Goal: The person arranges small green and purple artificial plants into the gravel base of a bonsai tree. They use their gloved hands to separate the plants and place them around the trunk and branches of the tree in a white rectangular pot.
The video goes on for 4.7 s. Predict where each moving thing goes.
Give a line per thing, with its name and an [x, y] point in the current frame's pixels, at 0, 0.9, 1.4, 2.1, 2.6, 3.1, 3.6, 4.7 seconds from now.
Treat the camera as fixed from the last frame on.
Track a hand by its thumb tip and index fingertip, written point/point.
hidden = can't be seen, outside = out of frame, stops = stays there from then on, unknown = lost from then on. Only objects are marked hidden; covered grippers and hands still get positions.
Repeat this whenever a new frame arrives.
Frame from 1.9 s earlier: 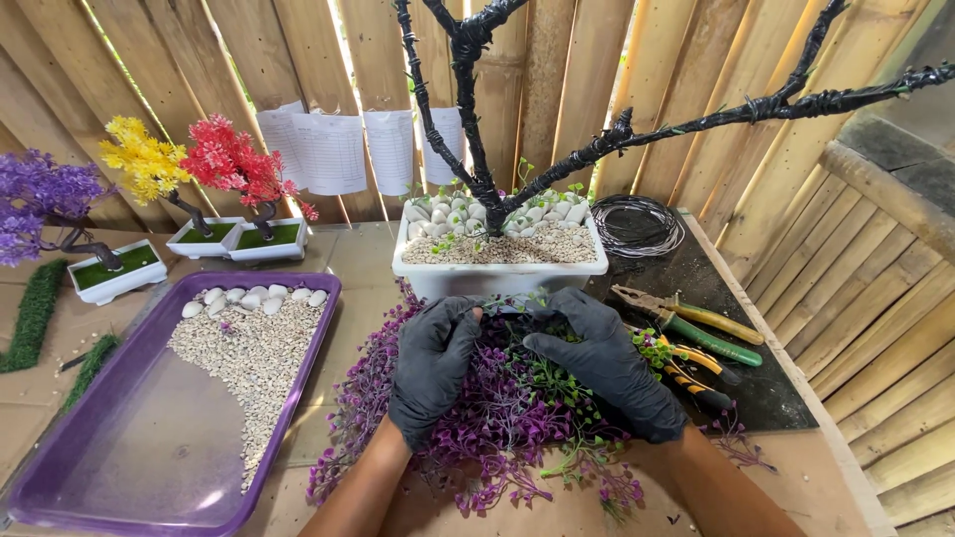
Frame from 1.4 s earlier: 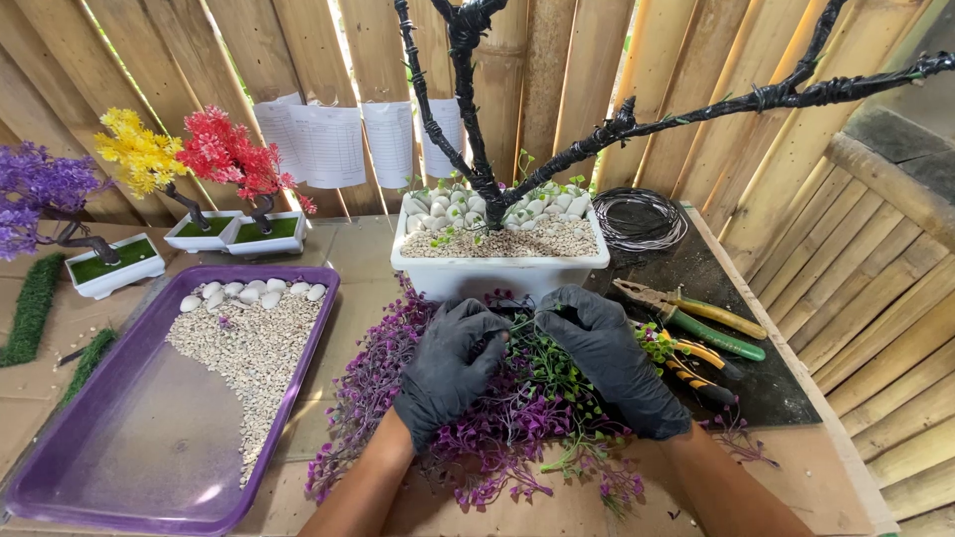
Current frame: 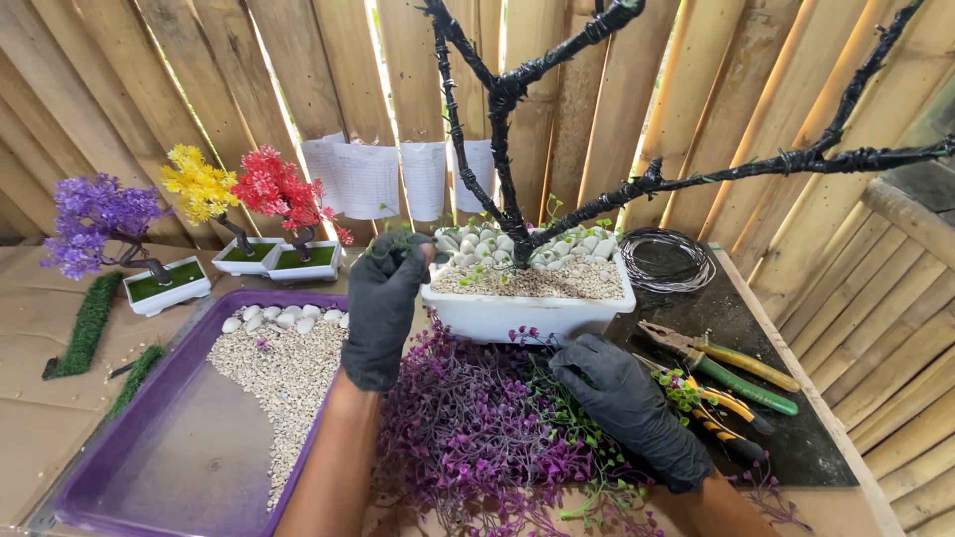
small green plastic sprig: [397, 246] [469, 206] [473, 211] [479, 207] [478, 206] [483, 211] hidden hidden
left hand: [428, 244]/[433, 245] [495, 215]/[490, 223] [494, 215]/[490, 225] [500, 217]/[494, 227] [500, 217]/[497, 226] [502, 220]/[501, 229] [506, 222]/[505, 226] [501, 223]/[497, 229]
right hand: [555, 369]/[554, 362] [550, 361]/[548, 357] [549, 361]/[547, 355] [547, 365]/[544, 357] [542, 369]/[539, 362] [543, 366]/[541, 360] [535, 256]/[532, 236] [526, 238]/[521, 224]

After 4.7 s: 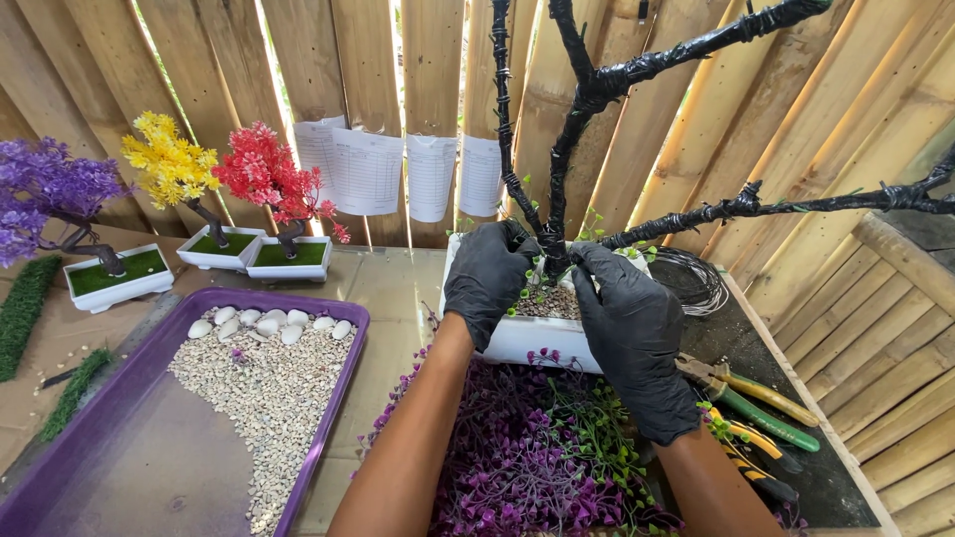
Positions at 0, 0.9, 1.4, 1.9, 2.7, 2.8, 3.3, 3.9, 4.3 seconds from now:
left hand: [535, 241]/[527, 246] [536, 241]/[528, 244] [537, 241]/[526, 244] [542, 240]/[528, 240] [541, 238]/[530, 242] [537, 234]/[524, 241] [491, 222]/[494, 237] [504, 240]/[475, 236] [505, 230]/[503, 239]
right hand: [579, 263]/[574, 248] [578, 271]/[575, 251] [573, 268]/[572, 249] [569, 265]/[569, 249] [570, 263]/[568, 244] [574, 266]/[571, 244] [629, 327]/[619, 307] [596, 378]/[596, 363] [591, 382]/[590, 367]

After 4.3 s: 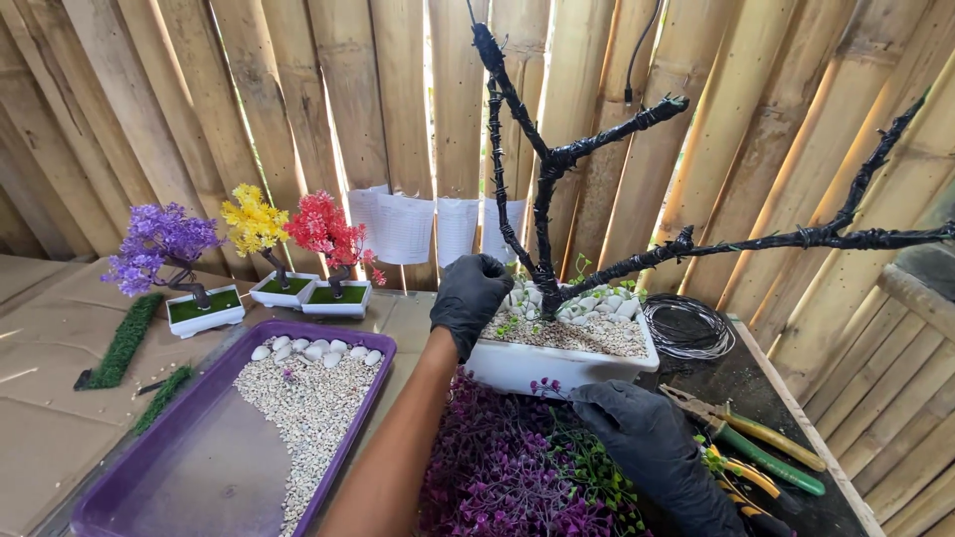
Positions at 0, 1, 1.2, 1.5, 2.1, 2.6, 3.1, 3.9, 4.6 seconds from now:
left hand: [507, 276]/[507, 284] [532, 263]/[531, 265] [537, 269]/[538, 269] [530, 270]/[533, 272] [527, 270]/[529, 272] [528, 268]/[530, 269] [535, 277]/[533, 278] [540, 282]/[532, 285] [533, 281]/[529, 287]
right hand: [578, 408]/[579, 394] [590, 386]/[582, 373] [586, 356]/[585, 343] [582, 326]/[580, 324] [576, 332]/[570, 330] [562, 337]/[570, 326] [558, 337]/[567, 323] [559, 334]/[559, 328] [554, 334]/[558, 323]

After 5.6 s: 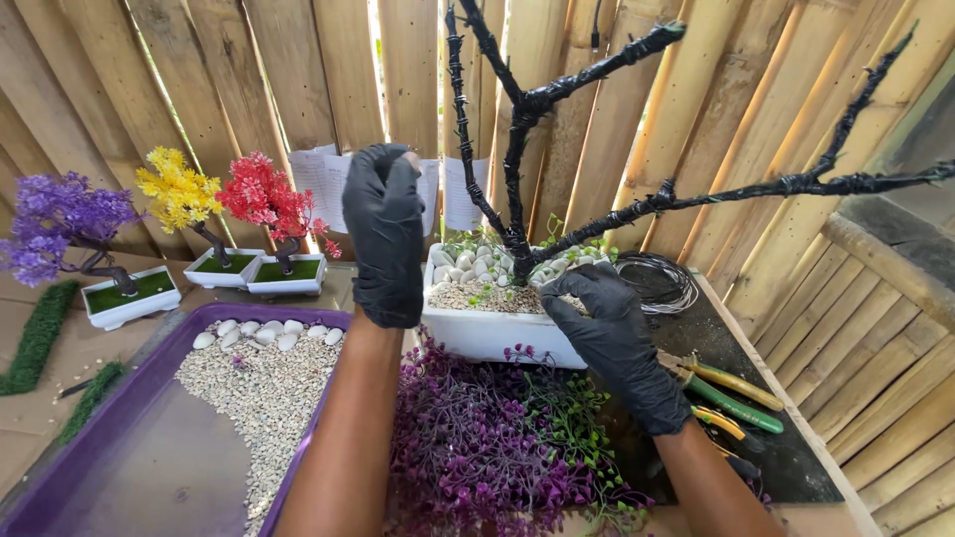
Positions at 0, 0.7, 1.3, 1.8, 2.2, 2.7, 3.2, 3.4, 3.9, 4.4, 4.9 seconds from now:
bunch of green plastic foliage: hidden hidden [591, 437] [584, 434] [584, 434] [544, 438] [599, 398] [590, 397] [594, 397] [596, 391] [599, 415]
left hand: [411, 152]/[410, 160] [554, 477]/[553, 430] [550, 434]/[541, 393] [527, 405]/[519, 396] [536, 401]/[524, 404] [540, 408]/[538, 411] [511, 398]/[494, 378] [567, 424]/[543, 375] [548, 415]/[542, 410] [523, 428]/[512, 416] [572, 422]/[567, 411]
right hand: [537, 297]/[545, 282] [560, 437]/[560, 402] [593, 406]/[588, 374] [654, 374]/[647, 358] [589, 404]/[579, 374] [552, 404]/[548, 378] [599, 388]/[600, 353] [582, 403]/[587, 356] [613, 376]/[606, 353] [643, 361]/[642, 343] [587, 397]/[594, 355]

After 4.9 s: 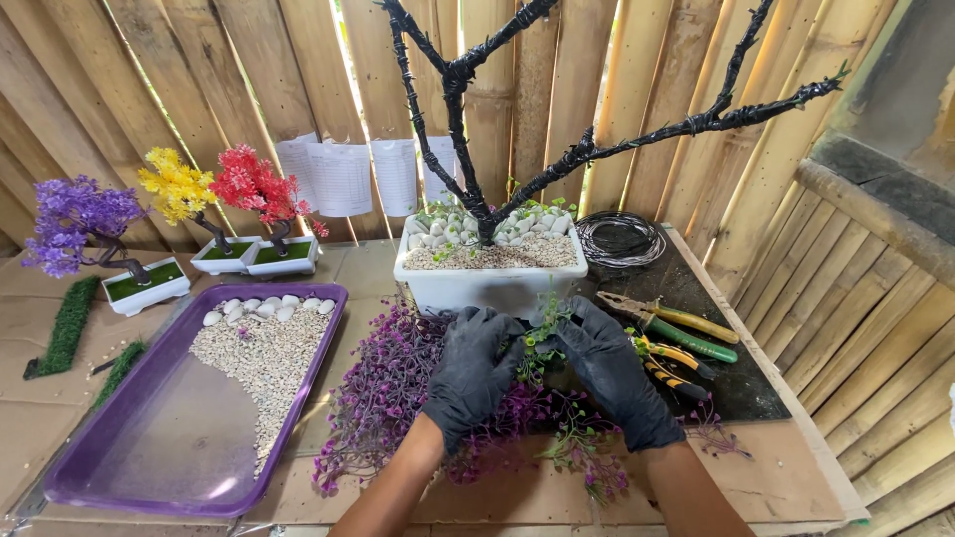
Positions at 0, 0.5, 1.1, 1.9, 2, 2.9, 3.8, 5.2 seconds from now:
green sprig with round bright leaves: hidden [517, 341] [508, 350] [511, 347] [505, 353] [453, 337] [471, 335] [443, 346]
bunch of green plastic foliage: [545, 337] [545, 338] [544, 344] hidden hidden [525, 344] stops
left hand: [524, 346]/[520, 338] [500, 340]/[494, 344] [505, 347]/[496, 355] [540, 378]/[544, 337] [534, 355]/[540, 339] [469, 322]/[472, 326] [500, 330]/[495, 335] [464, 315]/[468, 298]
right hand: [534, 323]/[543, 290] [572, 304]/[570, 286] [556, 320]/[560, 302] [573, 328]/[562, 316] [559, 334]/[549, 322] [557, 326]/[554, 320] [523, 335]/[524, 338] [520, 259]/[518, 256]

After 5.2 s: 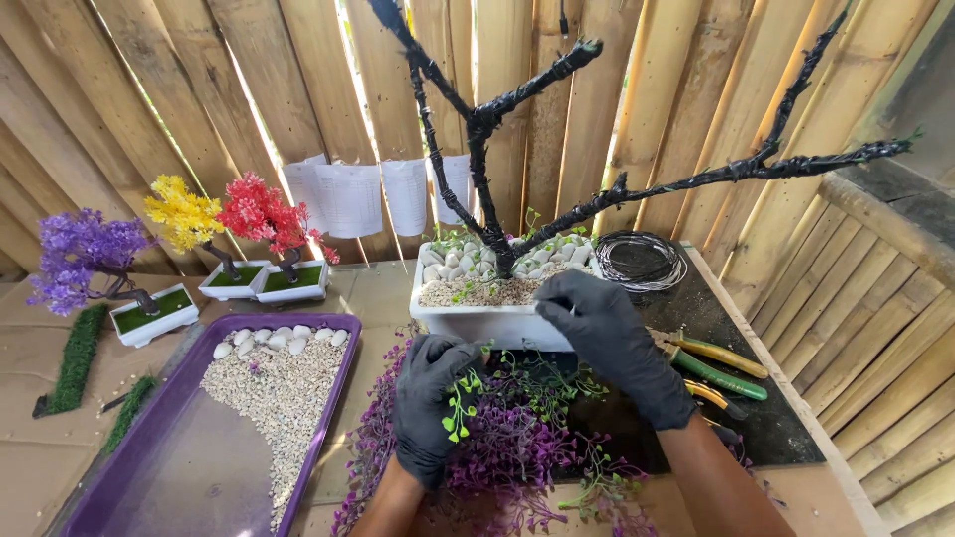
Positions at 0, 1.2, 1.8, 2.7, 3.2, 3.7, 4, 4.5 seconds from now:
green sprig with round bright leaves: [461, 403] [497, 303] [502, 303] [504, 305] [516, 308] [527, 309] [513, 318] [523, 313]
left hand: [482, 367]/[486, 350] [509, 295]/[509, 255] [511, 278]/[514, 262] [523, 273]/[513, 258] [507, 270]/[514, 257] [520, 255]/[520, 252] [505, 261]/[505, 255] [513, 267]/[521, 261]
right hand: [540, 305]/[538, 301] [528, 258]/[535, 245] [526, 260]/[536, 242] [526, 259]/[535, 245] [527, 262]/[531, 239] [529, 269]/[531, 236] [537, 268]/[542, 235] [517, 271]/[536, 231]

